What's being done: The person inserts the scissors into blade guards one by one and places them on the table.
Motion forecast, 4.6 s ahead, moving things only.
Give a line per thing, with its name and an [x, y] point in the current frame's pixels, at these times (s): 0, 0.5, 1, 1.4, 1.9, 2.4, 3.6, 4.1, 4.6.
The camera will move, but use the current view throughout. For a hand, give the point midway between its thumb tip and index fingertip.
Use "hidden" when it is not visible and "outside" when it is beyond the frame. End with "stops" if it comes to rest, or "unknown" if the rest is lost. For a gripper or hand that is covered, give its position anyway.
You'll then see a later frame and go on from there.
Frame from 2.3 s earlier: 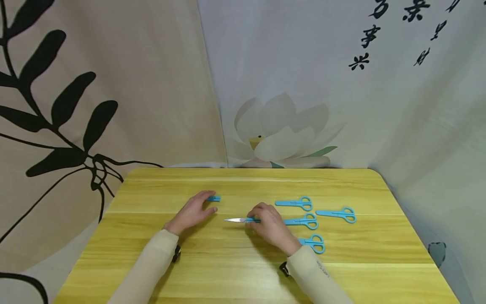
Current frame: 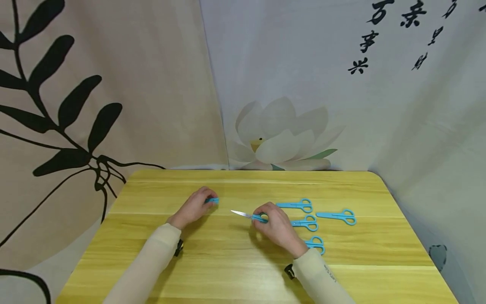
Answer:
blue-handled scissors: [255, 217] [261, 215] [266, 214] [267, 216] [267, 217] [264, 218] [260, 219] stops
blue plastic blade guard: [212, 200] [214, 203] [218, 207] [218, 211] [221, 213] [223, 215] [227, 216] [229, 217] [232, 218]
left hand: [212, 201] [216, 203] [221, 208] [222, 211] [223, 215] [226, 216] [230, 218] [232, 219] [235, 219]
right hand: [249, 219] [255, 217] [260, 217] [260, 218] [260, 220] [257, 221] [253, 221] stops

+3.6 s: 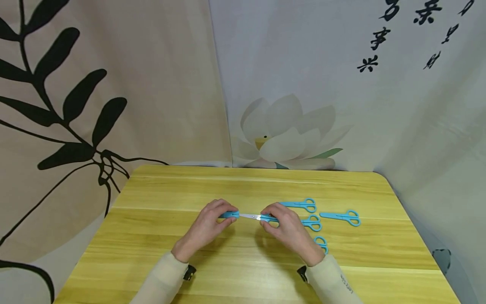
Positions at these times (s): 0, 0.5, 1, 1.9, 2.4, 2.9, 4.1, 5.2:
blue plastic blade guard: [230, 215] [233, 215] [235, 216] [238, 217] [240, 218] stops
left hand: [233, 216] [235, 218] [238, 218] [241, 219] [243, 220] [244, 220] [245, 220] [237, 220]

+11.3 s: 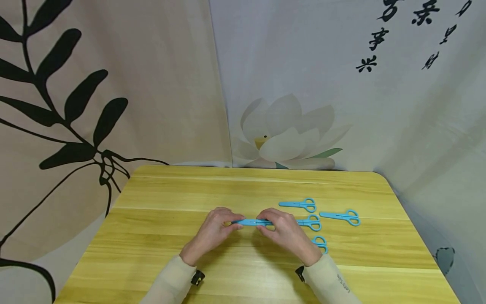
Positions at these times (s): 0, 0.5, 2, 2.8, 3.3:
blue-handled scissors: [259, 223] [261, 222] [334, 228] [354, 240] [353, 242]
blue plastic blade guard: [245, 222] [245, 221] [318, 224] [339, 238] [338, 240]
left hand: [239, 223] [242, 223] [223, 214] [216, 214] [217, 214]
right hand: [253, 224] [254, 224] [327, 229] [347, 240] [344, 241]

